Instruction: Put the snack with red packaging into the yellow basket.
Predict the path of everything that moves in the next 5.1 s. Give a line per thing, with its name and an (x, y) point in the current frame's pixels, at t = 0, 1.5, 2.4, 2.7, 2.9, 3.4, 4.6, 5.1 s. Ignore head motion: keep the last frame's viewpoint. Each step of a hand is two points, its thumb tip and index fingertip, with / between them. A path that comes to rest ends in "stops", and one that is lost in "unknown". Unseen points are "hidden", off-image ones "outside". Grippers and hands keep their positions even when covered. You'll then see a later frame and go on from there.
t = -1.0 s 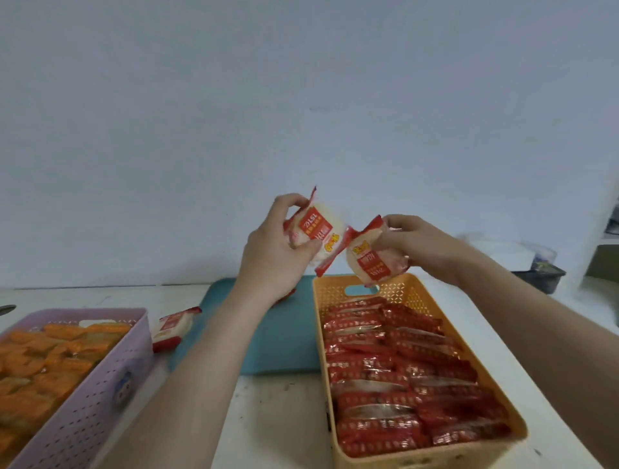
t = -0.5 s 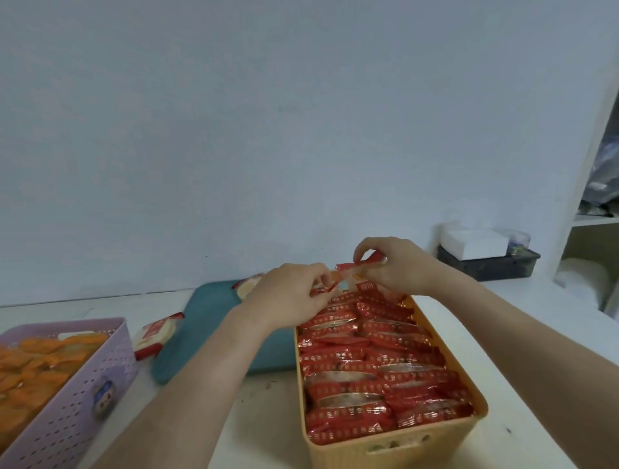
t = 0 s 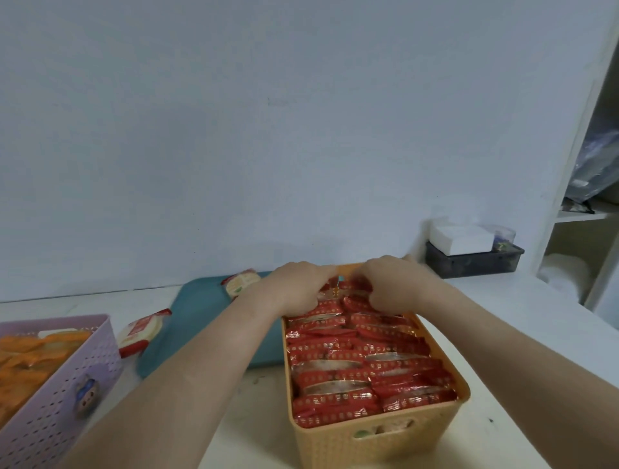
red and white snack packet: (141, 332) (189, 285) (217, 281) hidden hidden hidden (309, 278) (306, 287)
red and white snack packet: (241, 283) (222, 301) (227, 251) (340, 236) (349, 261) (342, 275) hidden hidden
left hand: (319, 292)/(343, 277) (195, 286)/(182, 262) (229, 281)/(222, 229) (305, 260)/(298, 239) (337, 295)/(334, 278) (335, 280)/(329, 270) (296, 265)/(294, 266) (309, 279)/(299, 281)
right hand: (372, 287)/(353, 290) (233, 320)/(235, 319) (227, 269)/(231, 239) (348, 244)/(328, 211) (356, 269)/(342, 245) (344, 283)/(336, 276) (339, 274)/(330, 264) (355, 273)/(339, 266)

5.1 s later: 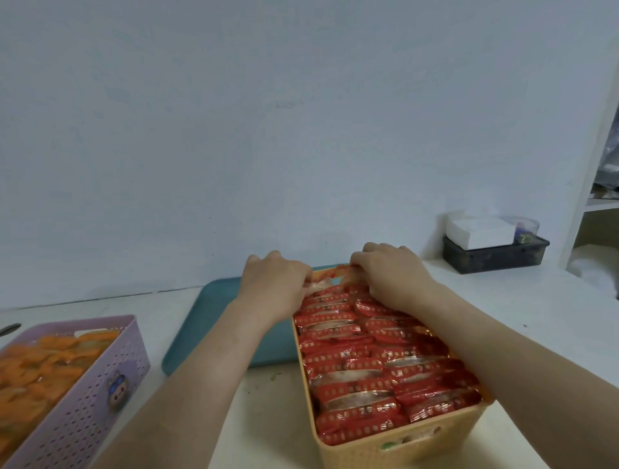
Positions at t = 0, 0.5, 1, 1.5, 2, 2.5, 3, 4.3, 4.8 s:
yellow plastic basket: (385, 367) (385, 367) (375, 350) (323, 330) (289, 287) (324, 294) (326, 291) stops
purple basket of orange snacks: (58, 387) (58, 387) (58, 387) (58, 387) (58, 387) (58, 387) (58, 387) (75, 345) (207, 303)
left hand: (321, 278)/(311, 279) (312, 288)/(302, 263) (314, 326)/(291, 305) (260, 347)/(281, 330) (247, 303)/(254, 287) (283, 295)/(298, 281) (273, 283)/(277, 273) outside (141, 293)/(153, 299)
right hand: (367, 270)/(351, 264) (359, 270)/(358, 250) (404, 297)/(409, 313) (369, 292)/(373, 313) (332, 272)/(311, 271) (371, 285)/(350, 284) (339, 262)/(330, 251) (95, 326)/(104, 331) (221, 278)/(220, 297)

